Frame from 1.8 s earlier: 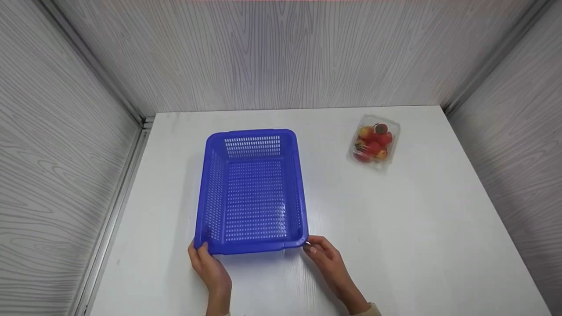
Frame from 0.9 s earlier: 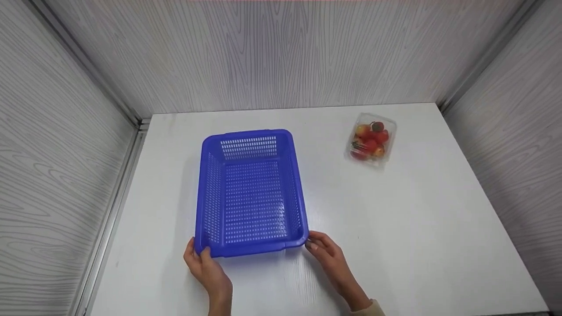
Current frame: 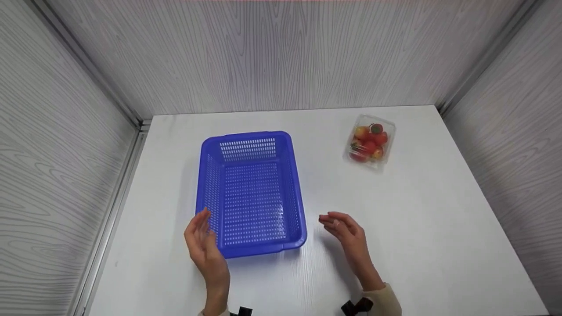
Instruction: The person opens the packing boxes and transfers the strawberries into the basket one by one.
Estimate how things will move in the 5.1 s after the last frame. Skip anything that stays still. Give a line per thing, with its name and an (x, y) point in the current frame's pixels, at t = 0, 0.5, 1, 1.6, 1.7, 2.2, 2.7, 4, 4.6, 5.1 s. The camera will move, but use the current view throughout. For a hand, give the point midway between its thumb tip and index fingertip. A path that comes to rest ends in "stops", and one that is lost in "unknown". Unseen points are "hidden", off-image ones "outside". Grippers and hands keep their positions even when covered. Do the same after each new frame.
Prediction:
clear plastic strawberry box: (370, 142) (370, 142) (370, 142) (367, 140) (367, 139) (364, 141) (367, 151) (360, 188) (354, 200) (351, 199)
red strawberry: hidden hidden hidden hidden hidden hidden hidden (365, 180) (360, 188) (353, 187)
left hand: (202, 218) (275, 198) (327, 203) (334, 212) (333, 211) (328, 206) (331, 204) (326, 190) (320, 195) (315, 205)
right hand: (327, 213) (359, 161) (348, 149) (347, 145) (348, 146) (350, 152) (356, 164) (365, 208) (374, 221) (377, 213)

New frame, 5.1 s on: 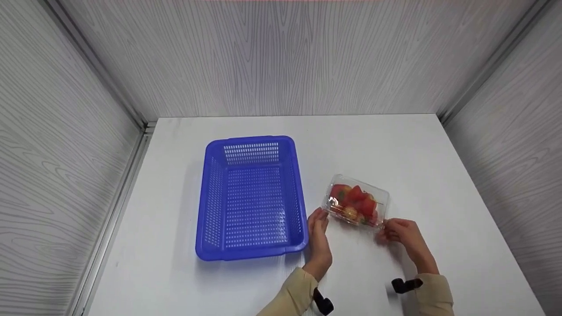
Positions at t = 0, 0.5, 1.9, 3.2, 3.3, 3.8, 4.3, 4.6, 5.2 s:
clear plastic strawberry box: (356, 202) (352, 199) (349, 192) (348, 192) (348, 192) (348, 192) (348, 192) (350, 193) (356, 192)
red strawberry: (355, 192) (350, 190) (345, 183) (345, 183) (345, 183) (344, 183) (344, 184) (347, 184) (352, 184)
left hand: (317, 209) (319, 213) (321, 209) (324, 208) (323, 208) (324, 208) (324, 207) (325, 207) (331, 207)
right hand: (378, 219) (381, 203) (328, 210) (324, 207) (324, 206) (326, 207) (326, 207) (328, 208) (333, 207)

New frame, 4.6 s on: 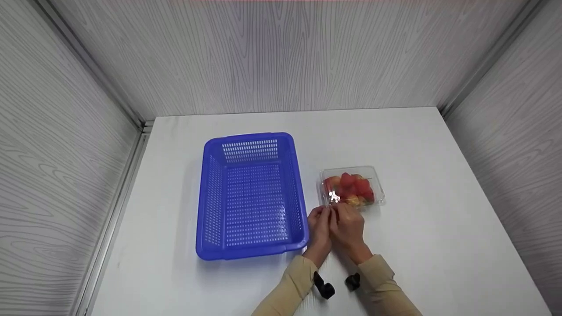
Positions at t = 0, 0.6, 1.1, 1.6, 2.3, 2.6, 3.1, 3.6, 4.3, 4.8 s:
left hand: (325, 203) (331, 203) (334, 203) (335, 204) (369, 214) (381, 206) (382, 202) (384, 205) (378, 204) (378, 208)
right hand: (328, 204) (333, 204) (336, 200) (339, 197) (392, 203) (392, 204) (387, 201) (384, 206) (379, 203) (388, 195)

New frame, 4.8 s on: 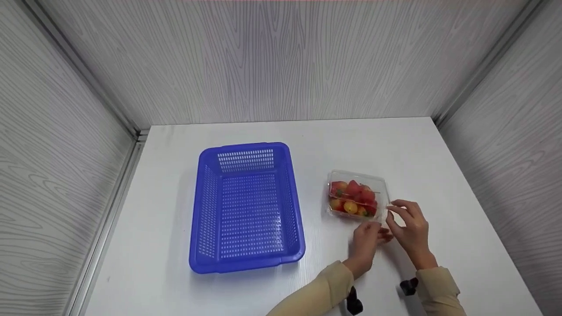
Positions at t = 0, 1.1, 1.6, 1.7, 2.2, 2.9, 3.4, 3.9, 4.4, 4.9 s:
left hand: (374, 218) (328, 200) (333, 207) (333, 208) (332, 209) (342, 242) (267, 212) (198, 182) (198, 188) (196, 190)
right hand: (384, 205) (383, 168) (382, 178) (383, 180) (384, 184) (389, 180) (357, 182) (344, 191) stops

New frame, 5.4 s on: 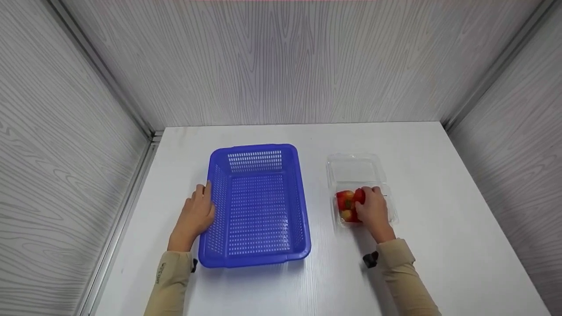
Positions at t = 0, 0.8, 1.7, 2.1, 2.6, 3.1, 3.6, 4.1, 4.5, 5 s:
red strawberry: (359, 195) (358, 194) (350, 180) (328, 165) (299, 157) (260, 159) (244, 181) (239, 185) (237, 185) (232, 180)
right hand: (354, 191) (352, 191) (343, 176) (322, 161) (294, 153) (256, 157) (241, 176) (237, 180) (234, 179) (238, 175)

